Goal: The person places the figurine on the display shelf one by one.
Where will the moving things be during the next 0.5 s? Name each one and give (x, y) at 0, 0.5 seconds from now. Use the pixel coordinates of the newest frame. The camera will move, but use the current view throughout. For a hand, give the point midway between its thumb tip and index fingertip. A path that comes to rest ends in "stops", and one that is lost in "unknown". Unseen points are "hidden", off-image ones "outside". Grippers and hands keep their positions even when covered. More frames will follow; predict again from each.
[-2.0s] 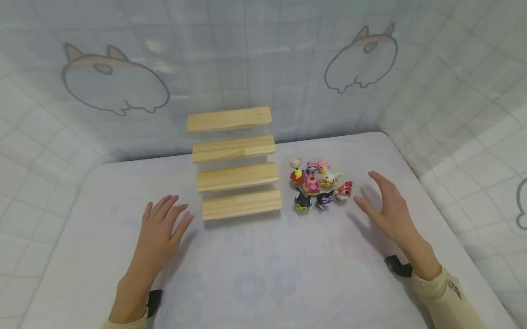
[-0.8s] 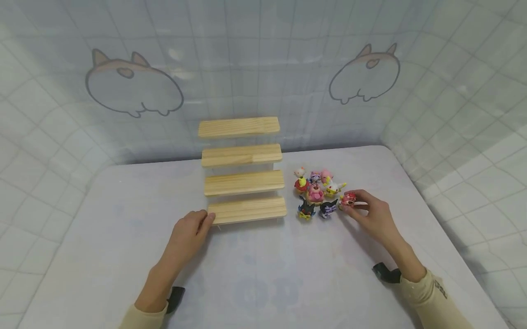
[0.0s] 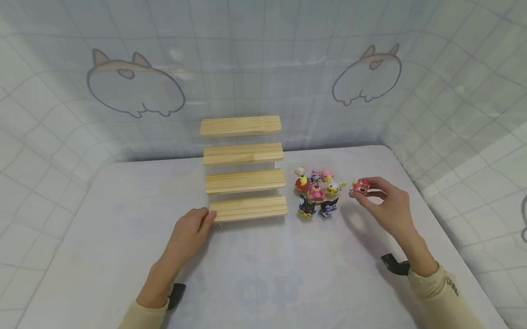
pink bear figurine with red hat: (360, 187) (333, 140)
right hand: (353, 189) (323, 143)

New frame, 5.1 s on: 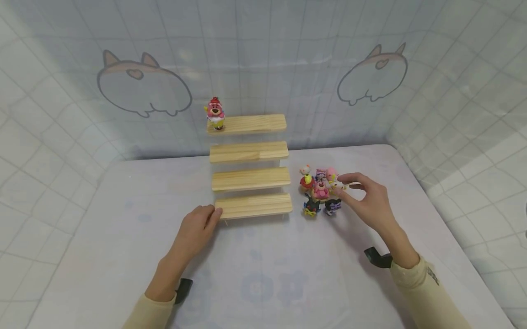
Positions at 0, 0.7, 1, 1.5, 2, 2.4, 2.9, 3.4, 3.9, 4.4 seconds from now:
black and purple Kuromi figurine: (333, 207) (333, 206) (333, 206) (337, 201) (340, 195) (337, 185) (323, 167) (301, 144) (278, 121) (257, 110)
right hand: (332, 186) (323, 207) (324, 207) (327, 203) (333, 197) (329, 187) (314, 168) (291, 144) (268, 120) (248, 107)

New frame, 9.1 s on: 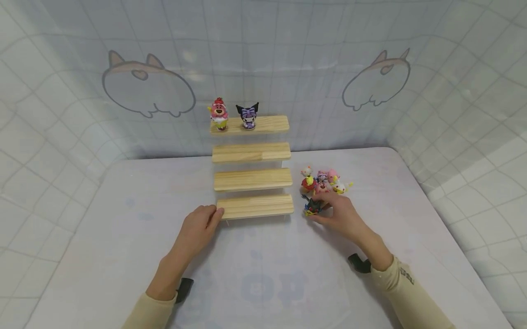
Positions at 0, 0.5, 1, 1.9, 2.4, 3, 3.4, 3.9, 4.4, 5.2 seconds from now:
Pikachu figurine with black hood: (312, 207) (316, 203) (330, 180) (299, 122) (281, 106) (272, 115) stops
right hand: (305, 211) (310, 206) (322, 180) (294, 121) (273, 104) (263, 113) (267, 112) (283, 121) (298, 143) (327, 172)

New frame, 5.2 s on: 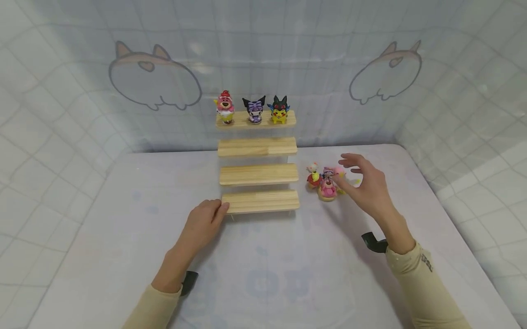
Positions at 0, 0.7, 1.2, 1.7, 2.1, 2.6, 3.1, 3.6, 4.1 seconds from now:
Pikachu figurine with white hood: (343, 185) (345, 184) (345, 184) (349, 178) (352, 173) (347, 165) (316, 153) (267, 139) (235, 136)
right hand: (333, 169) (341, 182) (338, 185) (343, 180) (346, 174) (341, 168) (309, 155) (257, 141) (226, 138)

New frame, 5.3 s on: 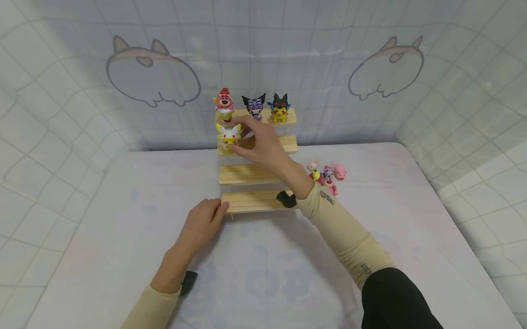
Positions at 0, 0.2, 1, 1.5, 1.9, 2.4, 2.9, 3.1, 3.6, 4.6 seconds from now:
pink bear figurine on round base: (329, 186) (329, 186) (329, 186) (329, 186) (329, 186) (328, 186) (332, 187) (337, 183) (341, 178) (293, 149)
right hand: (222, 135) (228, 136) (267, 150) (302, 154) (329, 167) (320, 187) (321, 188) (327, 185) (331, 177) (279, 148)

